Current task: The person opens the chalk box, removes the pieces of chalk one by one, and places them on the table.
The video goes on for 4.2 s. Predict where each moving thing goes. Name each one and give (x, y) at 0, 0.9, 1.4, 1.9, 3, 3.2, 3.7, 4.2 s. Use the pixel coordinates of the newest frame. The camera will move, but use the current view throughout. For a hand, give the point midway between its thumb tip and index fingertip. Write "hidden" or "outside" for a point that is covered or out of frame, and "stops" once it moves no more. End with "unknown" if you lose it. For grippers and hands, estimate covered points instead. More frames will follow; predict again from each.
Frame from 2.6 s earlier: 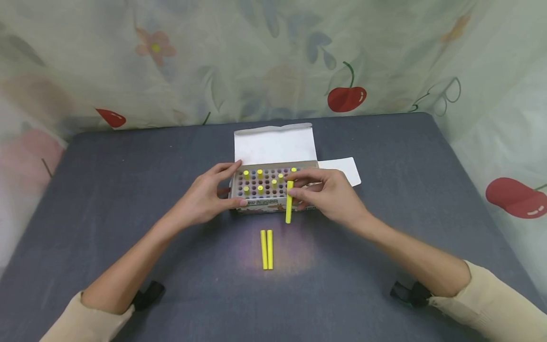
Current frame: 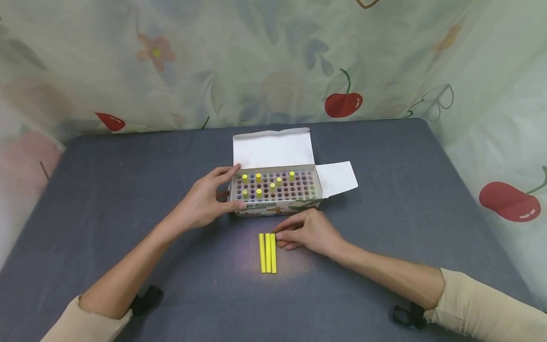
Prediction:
right hand: (275, 232) (281, 219) (288, 195) (295, 179) (290, 176) (290, 176) (290, 177) (293, 171)

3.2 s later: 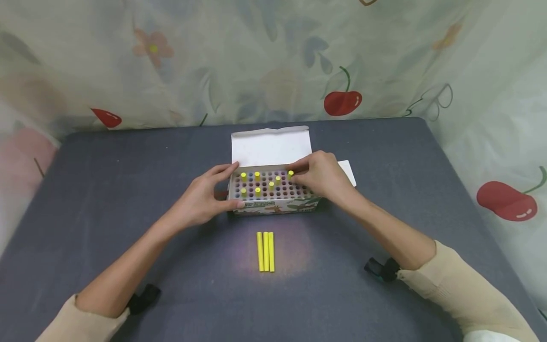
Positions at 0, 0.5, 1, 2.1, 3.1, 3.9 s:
yellow chalk stick: (291, 175) (291, 174) (293, 170) (296, 167) (296, 196) (291, 225)
right hand: (288, 175) (288, 176) (291, 169) (295, 161) (292, 184) (287, 211)

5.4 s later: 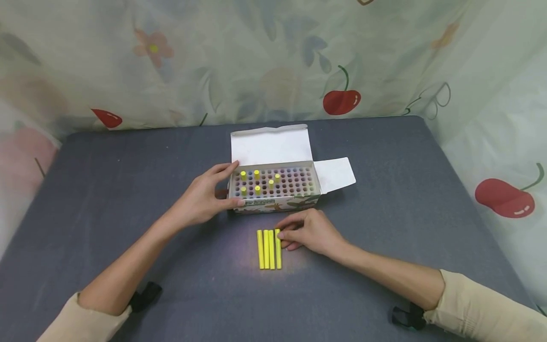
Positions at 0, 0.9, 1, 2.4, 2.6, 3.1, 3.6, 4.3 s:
right hand: (277, 231) (274, 226) (275, 225) (281, 176) (281, 174) (276, 178) (275, 180) (280, 169)

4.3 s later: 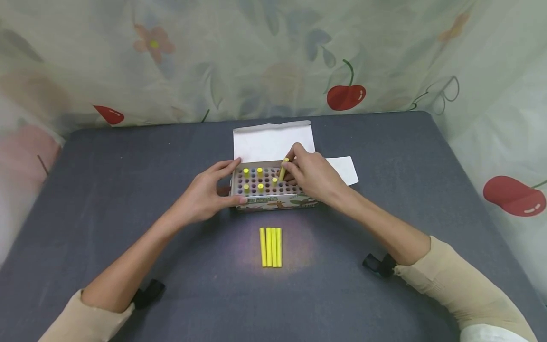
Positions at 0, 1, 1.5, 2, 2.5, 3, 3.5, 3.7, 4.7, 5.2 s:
pale yellow chalk stick: (283, 170) (292, 165) (296, 182) (297, 202) (295, 222) (291, 235) (289, 242) (287, 243) stops
right hand: (283, 167) (290, 158) (293, 172) (294, 190) (290, 209) (287, 223) (285, 229) (284, 232) (284, 230) (287, 214)

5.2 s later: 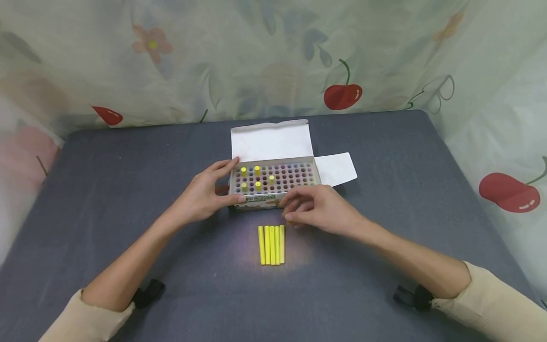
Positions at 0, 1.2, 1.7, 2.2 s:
right hand: (284, 212) (273, 178) (270, 181) (270, 182)

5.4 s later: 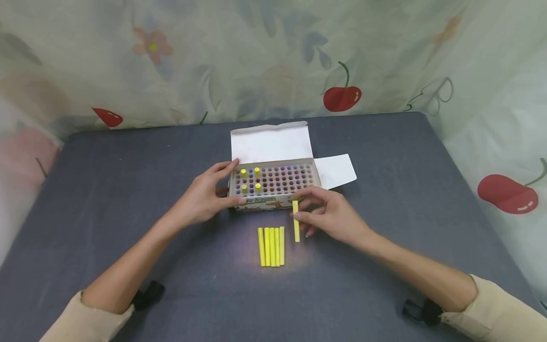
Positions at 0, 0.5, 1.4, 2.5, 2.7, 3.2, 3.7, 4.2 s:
pale yellow chalk stick: (297, 221) (293, 237) (287, 245) stops
right hand: (292, 208) (289, 224) (286, 230) (286, 217) (285, 211) (283, 186) (275, 174) (264, 167)

